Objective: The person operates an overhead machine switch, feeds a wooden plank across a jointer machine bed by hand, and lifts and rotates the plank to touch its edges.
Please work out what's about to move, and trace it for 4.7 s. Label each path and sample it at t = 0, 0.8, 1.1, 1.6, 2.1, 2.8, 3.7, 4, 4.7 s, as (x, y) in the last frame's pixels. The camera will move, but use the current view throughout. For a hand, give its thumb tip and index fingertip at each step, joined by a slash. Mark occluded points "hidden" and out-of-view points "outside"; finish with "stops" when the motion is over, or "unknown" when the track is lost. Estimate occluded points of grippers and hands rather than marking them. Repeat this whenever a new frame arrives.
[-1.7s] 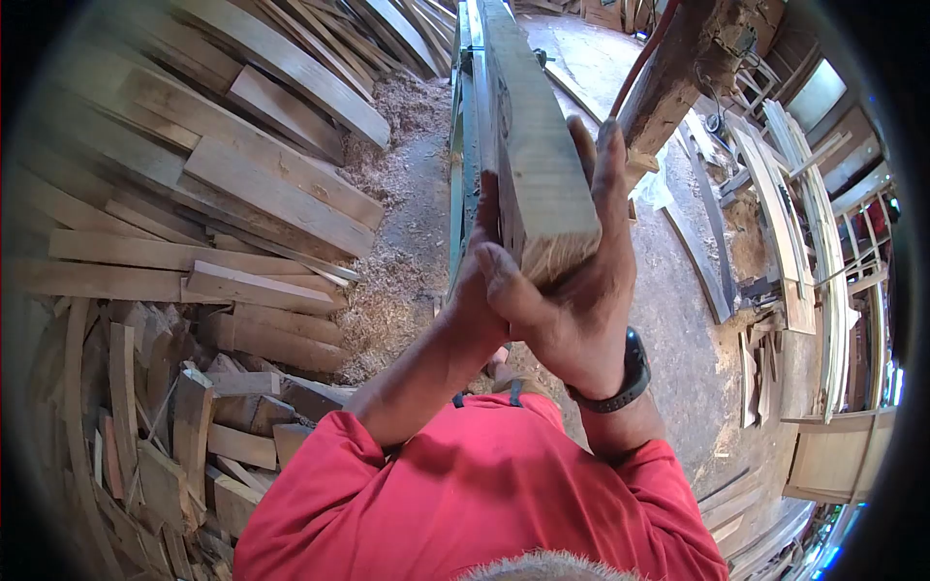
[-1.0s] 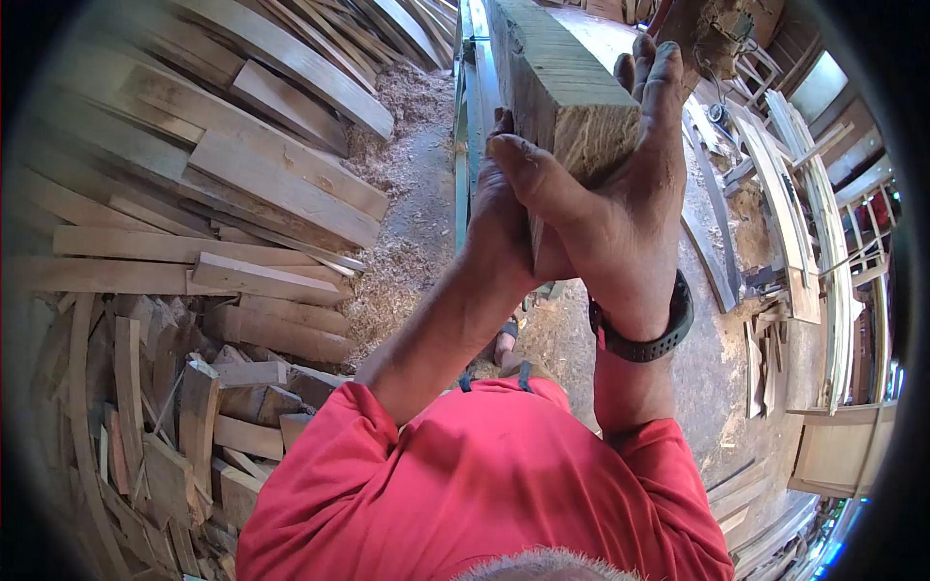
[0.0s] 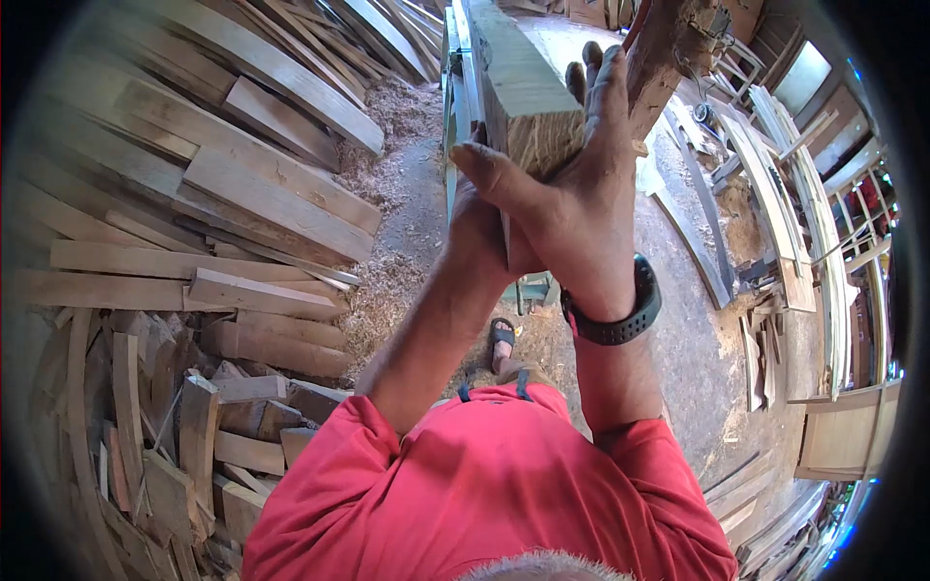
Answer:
long wooden plank: (516, 84) (487, 155) (515, 188) (522, 236) (519, 238) (530, 270) (541, 302) (539, 288) (527, 230)
left hand: (464, 144)/(540, 125) (459, 264)/(516, 253) (488, 328)/(536, 325) (496, 396)/(512, 395) (518, 402)/(505, 403) (527, 437)/(514, 436) (517, 488)/(515, 460) (510, 471)/(508, 442) (488, 392)/(506, 373)
right hand: (462, 160)/(591, 54) (472, 325)/(525, 254) (499, 400)/(549, 331) (527, 450)/(545, 405) (537, 423)/(539, 407) (547, 457)/(551, 437) (552, 484)/(574, 455) (556, 465)/(575, 437) (554, 386)/(572, 360)

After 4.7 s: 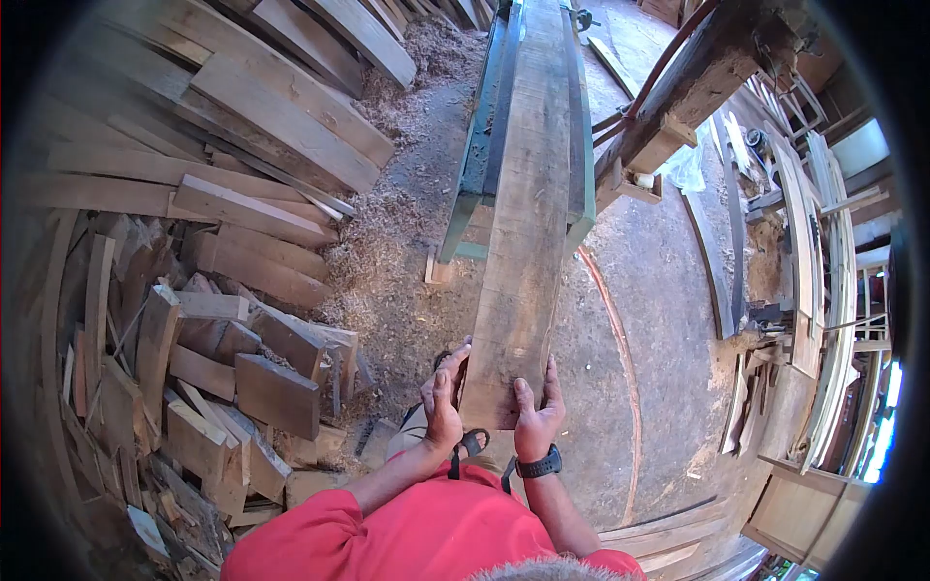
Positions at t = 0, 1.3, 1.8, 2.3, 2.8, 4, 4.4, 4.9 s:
long wooden plank: (533, 186) (532, 161) (532, 107) (524, 79) (535, 68) (536, 41) (533, 35) (523, 30)
left hand: (438, 369)/(468, 350) (473, 286)/(480, 277) (495, 223)/(495, 218) (499, 180)/(498, 174) (501, 154)/(505, 152) (506, 93)/(510, 95) (506, 94)/(509, 94) (480, 126)/(471, 128)
right hand: (520, 383)/(550, 357) (536, 304)/(559, 284) (548, 242)/(566, 230) (555, 203)/(567, 194) (570, 175)/(575, 168) (567, 106)/(573, 104) (517, 84)/(519, 79) (498, 89)/(503, 85)

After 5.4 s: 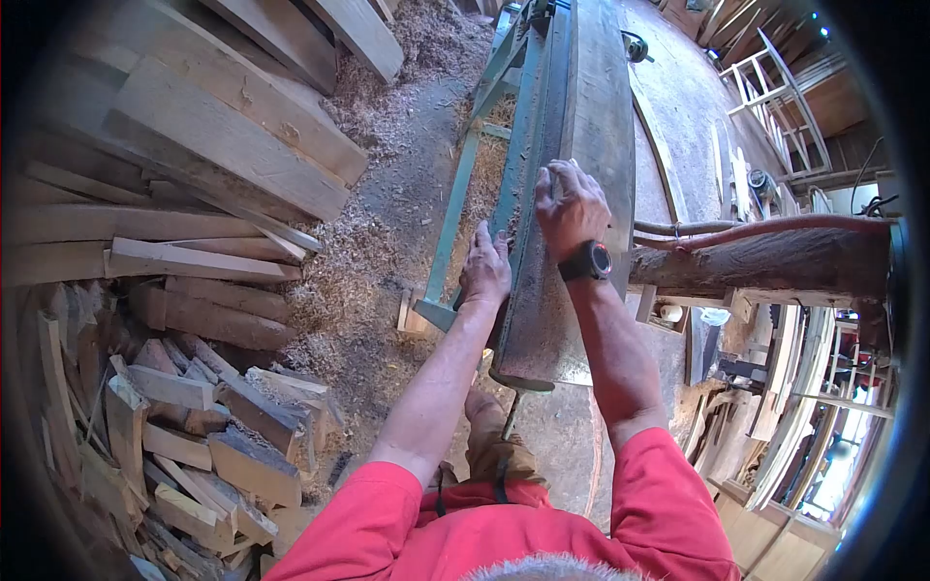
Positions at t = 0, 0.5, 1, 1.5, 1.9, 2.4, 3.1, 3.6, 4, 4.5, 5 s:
long wooden plank: (602, 94) (595, 64) (592, 44) (598, 20) (600, 40) (595, 17) (658, 111) (651, 242) (634, 290) (700, 401) hidden
left hand: (501, 232)/(480, 221) (501, 233)/(481, 224) (502, 233)/(480, 223) (499, 230)/(481, 222) (499, 231)/(483, 221) (495, 232)/(479, 223) (559, 254)/(543, 241) (550, 435)/(567, 435) (513, 447)/(549, 447) (537, 492)/(588, 473) outside
right hand: (547, 175)/(553, 168) (554, 126)/(559, 117) (556, 84)/(565, 78) (575, 48)/(581, 40) (609, 79)/(623, 96) (605, 41)/(592, 44) (649, 259)/(631, 258) (574, 484)/(607, 468) (523, 530)/(588, 488) outside/(636, 559) unknown

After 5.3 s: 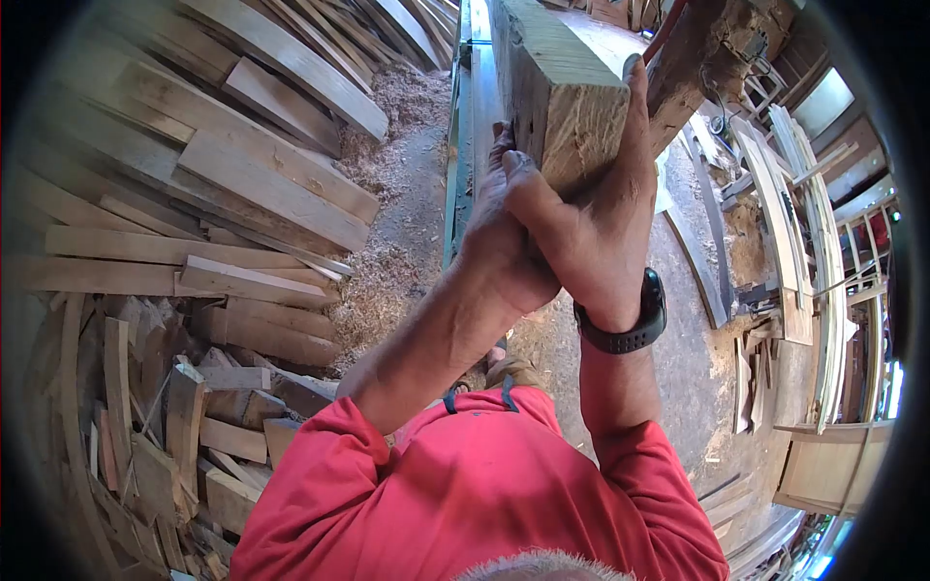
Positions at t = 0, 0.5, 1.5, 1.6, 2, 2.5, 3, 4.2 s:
long wooden plank: (549, 76) (554, 74) (463, 227) (471, 245) (493, 320) (505, 323) (496, 320) (534, 371)
left hand: (528, 137)/(586, 138) (537, 167)/(601, 137) (426, 387)/(460, 383) (424, 406)/(455, 403) (440, 485)/(462, 480) (479, 484)/(472, 474) (481, 484)/(463, 475) (515, 445)/(523, 436)
right hand: (529, 174)/(631, 64) (529, 173)/(650, 64) (425, 420)/(471, 346) (430, 438)/(472, 364) (474, 496)/(487, 463) (506, 483)/(500, 458) (507, 484)/(498, 473) (533, 571)/(533, 559)

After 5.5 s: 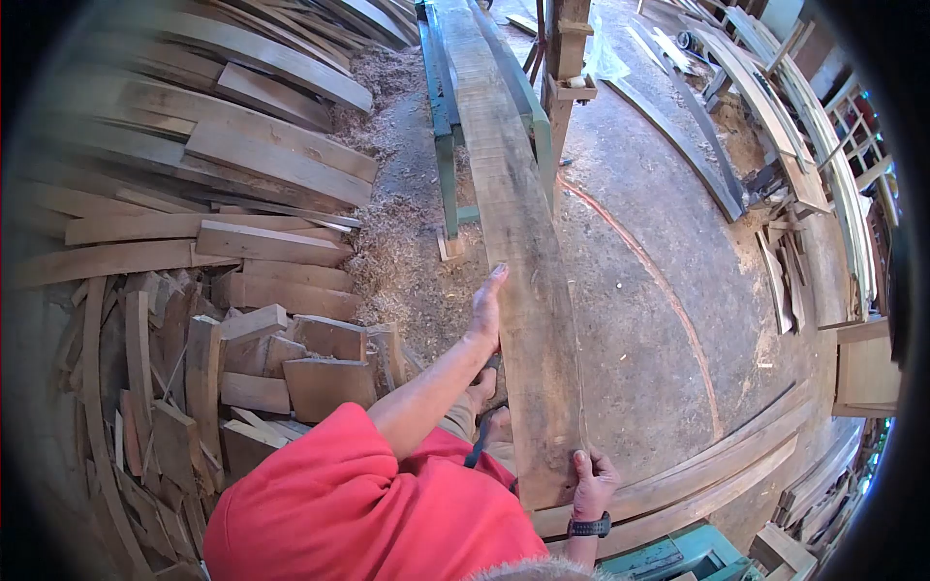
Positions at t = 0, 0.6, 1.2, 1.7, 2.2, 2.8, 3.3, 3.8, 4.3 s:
long wooden plank: (511, 203) (512, 208) (505, 189) (493, 151) (495, 136) (489, 127) (481, 110) (478, 103) (472, 94)
left hand: (503, 268)/(519, 270) (505, 297)/(512, 297) (500, 271)/(483, 252) (499, 221)/(469, 196) (505, 235)/(472, 207) unknown
right hand: (579, 453)/(583, 446) (609, 468)/(603, 451) (612, 436)/(597, 419) (611, 366)/(592, 350) (611, 327)/(593, 314) (601, 286)/(582, 276) (589, 247)/(573, 241) (582, 224)/(572, 221) (572, 201)/(560, 197)

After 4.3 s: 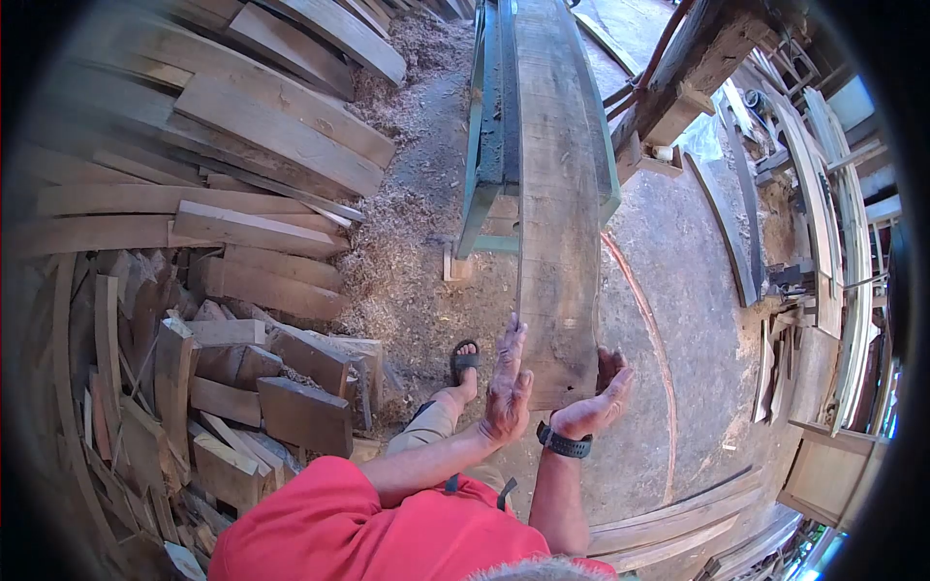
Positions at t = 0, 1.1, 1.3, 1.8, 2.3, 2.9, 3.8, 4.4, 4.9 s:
long wooden plank: (558, 171) (556, 139) (555, 125) (550, 100) (544, 76) (537, 67) (533, 61) (528, 52) (528, 49)
left hand: (528, 374)/(519, 325) (522, 283)/(528, 252) (519, 257)/(530, 230) (519, 209)/(530, 188) (519, 166)/(531, 150) (500, 145)/(510, 133) (487, 140)/(478, 137) stops
right hand: (630, 376)/(617, 352) (636, 294)/(623, 279) (636, 267)/(618, 256) (631, 215)/(619, 209) (623, 170)/(610, 170) (535, 159)/(539, 146) (513, 139)/(525, 136) (512, 113)/(524, 111) (513, 93)/(523, 92)

